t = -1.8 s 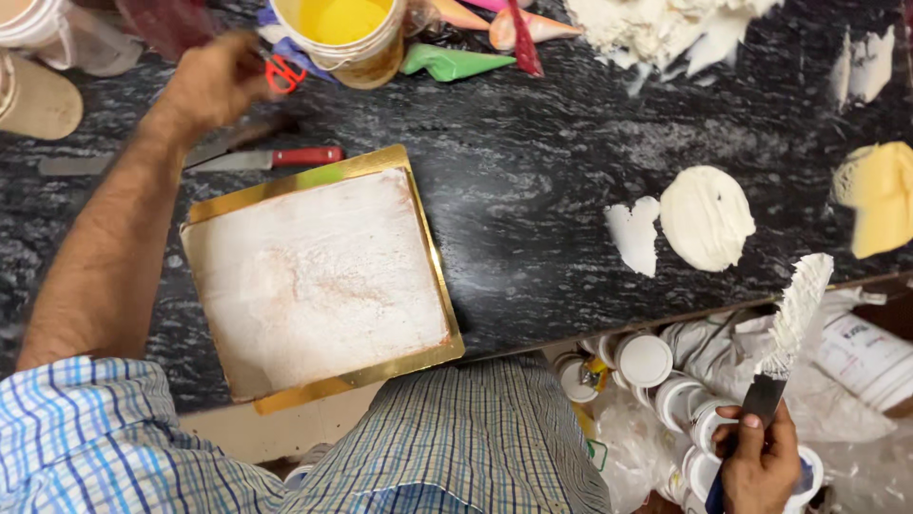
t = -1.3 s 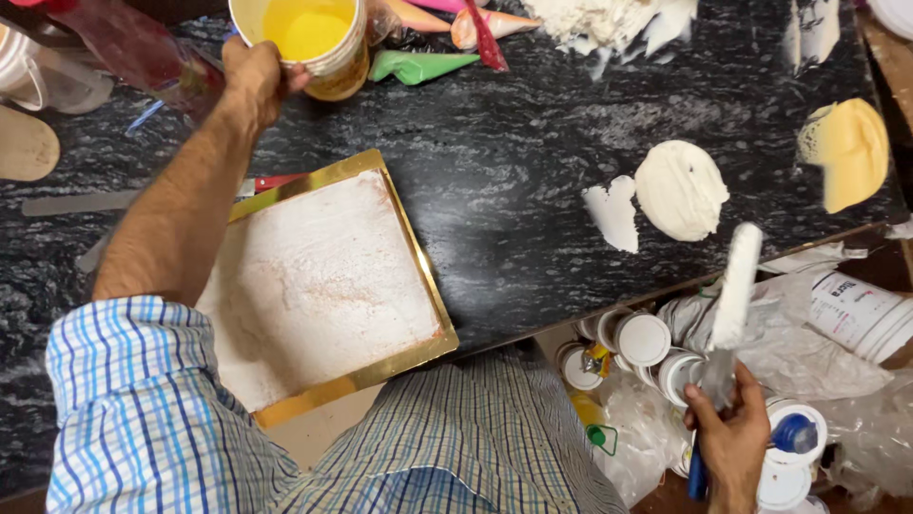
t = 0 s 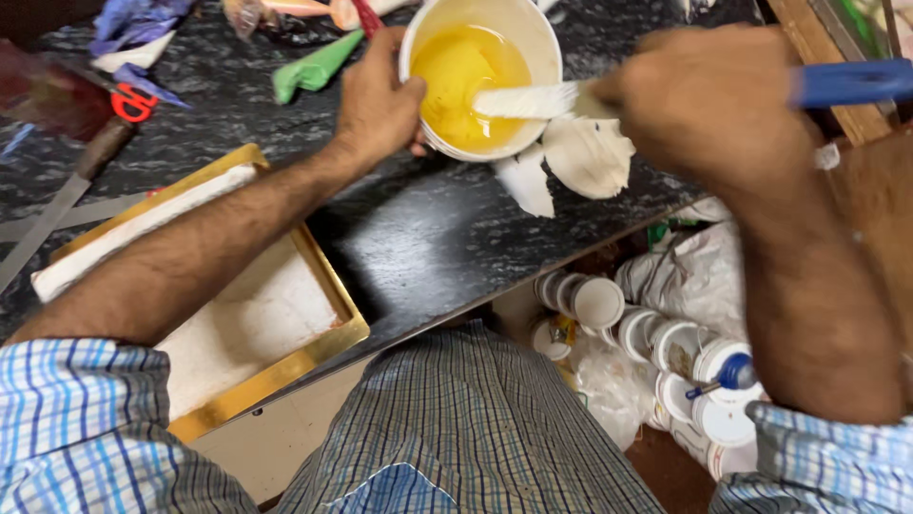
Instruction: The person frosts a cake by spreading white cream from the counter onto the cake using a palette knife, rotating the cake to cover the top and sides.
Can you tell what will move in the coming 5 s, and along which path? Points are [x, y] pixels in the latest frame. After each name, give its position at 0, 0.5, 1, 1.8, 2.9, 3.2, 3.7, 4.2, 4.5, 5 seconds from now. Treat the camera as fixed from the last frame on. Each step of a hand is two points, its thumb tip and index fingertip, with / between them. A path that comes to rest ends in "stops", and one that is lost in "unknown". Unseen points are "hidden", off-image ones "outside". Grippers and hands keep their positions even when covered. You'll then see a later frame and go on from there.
blue-handled palette knife: [628, 96] [779, 199] [746, 223] [584, 204] [606, 189] [615, 170] [523, 212] [630, 172] [642, 173] [542, 199]
white tub of yellow liquid: [479, 74] [454, 96] [376, 89] [364, 48] stops
left hand: [414, 79]/[411, 37] [398, 95]/[397, 67] [322, 75]/[329, 65] [167, 469]/[125, 478] [294, 333]/[231, 358] [236, 361]/[218, 362] [233, 350]/[193, 368] [215, 352]/[175, 365] [207, 347]/[161, 353] [296, 354]/[276, 352]
right hand: [616, 100]/[654, 89] [767, 233]/[777, 173] [751, 253]/[766, 225] [591, 225]/[588, 205] [610, 210]/[610, 189] [601, 195]/[599, 173] [538, 218]/[534, 209] [624, 205]/[620, 187] [615, 197]/[609, 175] [542, 215]/[537, 202]

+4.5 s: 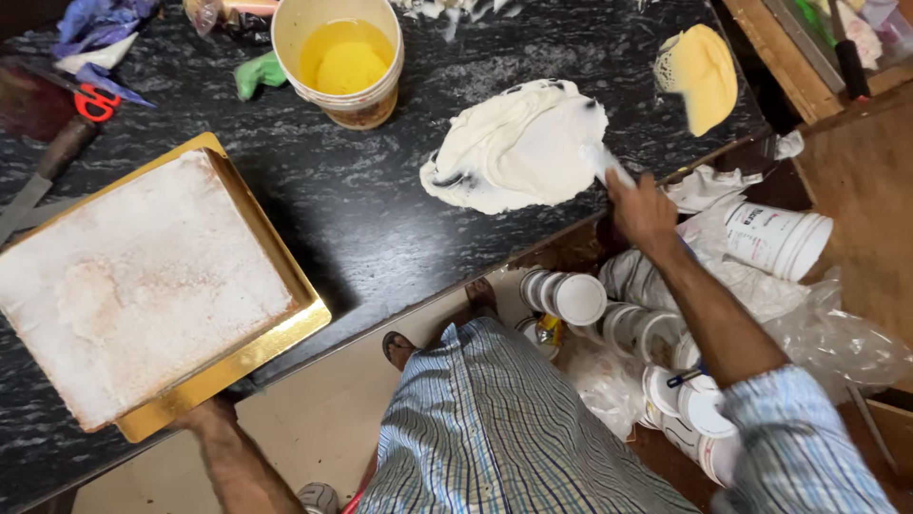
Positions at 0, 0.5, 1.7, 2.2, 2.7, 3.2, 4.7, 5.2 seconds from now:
blue-handled palette knife: [619, 174] [527, 202] outside [598, 198] [614, 179] [576, 212] [482, 255] [675, 187]
left hand: [209, 355]/[164, 362] [296, 356]/[276, 356] [422, 321]/[390, 303] [423, 321]/[392, 306] [422, 324]/[391, 307] [428, 323]/[396, 308] [425, 315]/[402, 301] [423, 324]/[398, 307]
right hand: [595, 197]/[589, 178] [528, 217]/[523, 205] outside [616, 222]/[612, 198] [600, 208]/[596, 182] [606, 237]/[590, 206] [521, 260]/[498, 239] [677, 209]/[677, 176]

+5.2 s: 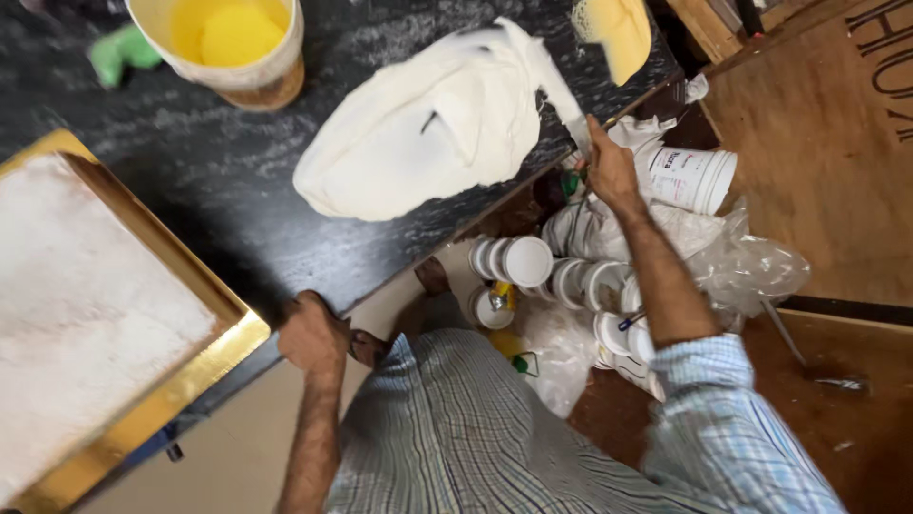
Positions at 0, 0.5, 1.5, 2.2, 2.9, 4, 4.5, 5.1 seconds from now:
blue-handled palette knife: [579, 131] [383, 226] [529, 145] [484, 197] [506, 149] [445, 206] [504, 166] [460, 142]
left hand: [347, 318]/[315, 307] [351, 311]/[314, 301] [334, 308]/[320, 298] [331, 304]/[320, 294] [354, 306]/[328, 297] [339, 305]/[327, 297] [333, 297]/[324, 288] [336, 299]/[325, 289]
right hand: [584, 153]/[580, 120] [397, 223]/[390, 197] [554, 168]/[526, 140] [504, 207]/[485, 177] [544, 179]/[530, 152] [477, 203]/[474, 198] [507, 191]/[487, 160] [475, 168]/[465, 143]

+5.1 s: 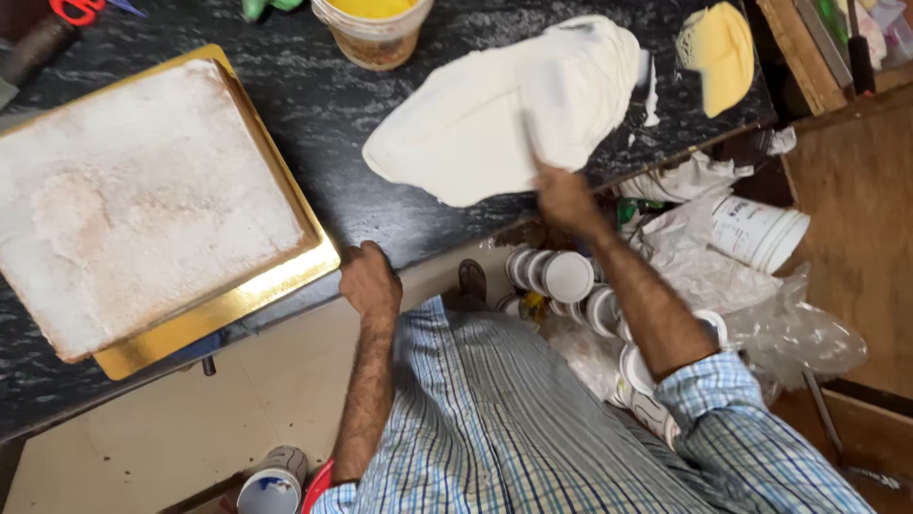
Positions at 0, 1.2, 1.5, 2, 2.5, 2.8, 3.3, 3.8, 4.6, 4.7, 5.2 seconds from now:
blue-handled palette knife: [536, 157] [622, 145] [589, 129] [474, 246] [521, 178] [525, 225] [589, 183] [585, 160] [644, 135] [635, 102] [568, 147]
left hand: [381, 271]/[374, 258] [398, 274]/[380, 255] [386, 269]/[381, 256] [378, 266]/[370, 252] [388, 274]/[370, 258] [388, 267]/[372, 252] [385, 278]/[368, 263] [452, 261]/[441, 219] [434, 268]/[394, 241] [427, 265]/[391, 237] [399, 259]/[382, 227]
right hand: [543, 184]/[540, 159] [621, 185]/[615, 143] [587, 150]/[593, 116] [498, 250]/[488, 223] [543, 213]/[536, 182] [545, 233]/[532, 235] [585, 202]/[605, 175] [588, 188]/[580, 155] [661, 166]/[637, 136] [642, 154]/[627, 117] [588, 179]/[569, 147]

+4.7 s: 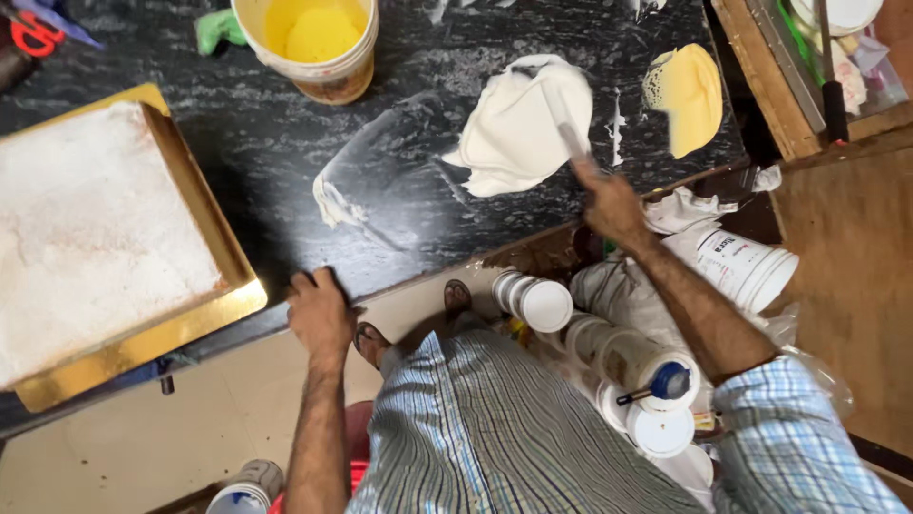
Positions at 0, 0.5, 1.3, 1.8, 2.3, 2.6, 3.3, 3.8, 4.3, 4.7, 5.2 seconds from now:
blue-handled palette knife: [576, 150] [509, 192] [544, 179] [588, 166] [467, 211] [438, 224] [610, 153] [507, 183] [461, 237] [429, 230] [619, 180]
left hand: [367, 307]/[328, 278] [340, 299]/[321, 267] [347, 302]/[326, 267] [342, 297]/[324, 261] [349, 294]/[324, 253] [343, 294]/[320, 258] [340, 287]/[324, 257] [346, 292]/[330, 258] [356, 285]/[331, 249] stops
right hand: [585, 201]/[569, 165] [530, 225]/[511, 193] [580, 192]/[576, 181] [582, 198]/[577, 185] [507, 188]/[513, 191] [475, 235]/[454, 218] [596, 187]/[594, 165] [527, 198]/[527, 202] [491, 223]/[490, 214] [456, 241]/[448, 213] [619, 208]/[621, 175]

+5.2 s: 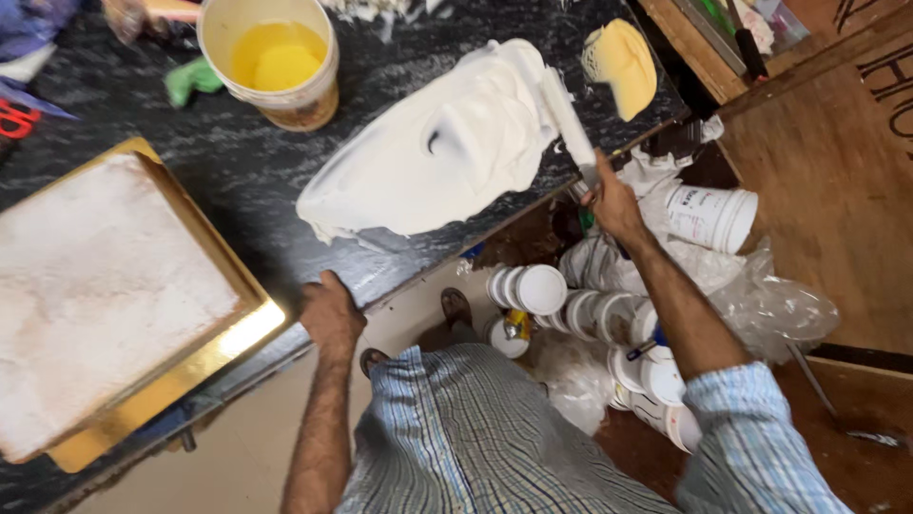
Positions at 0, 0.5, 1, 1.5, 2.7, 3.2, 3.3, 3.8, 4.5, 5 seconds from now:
blue-handled palette knife: [585, 164] [407, 276] [547, 169] [426, 277] [405, 253] [545, 174] [536, 169] [462, 231] [471, 241] [414, 277]
left hand: [357, 313]/[328, 283] [354, 317]/[329, 288] [365, 323]/[331, 292] [350, 322]/[330, 289] [357, 310]/[329, 282] [353, 316]/[327, 289] [352, 315]/[328, 290] [353, 312]/[328, 287] [368, 317]/[339, 288] [268, 339]/[250, 345]
right hand: [591, 190]/[586, 160] [420, 278]/[418, 243] [555, 197]/[551, 178] [447, 276]/[437, 251] [420, 270]/[412, 244] [549, 210]/[547, 185] [545, 214]/[540, 186] [472, 253]/[462, 243] [486, 254]/[481, 239] [440, 293]/[433, 266]

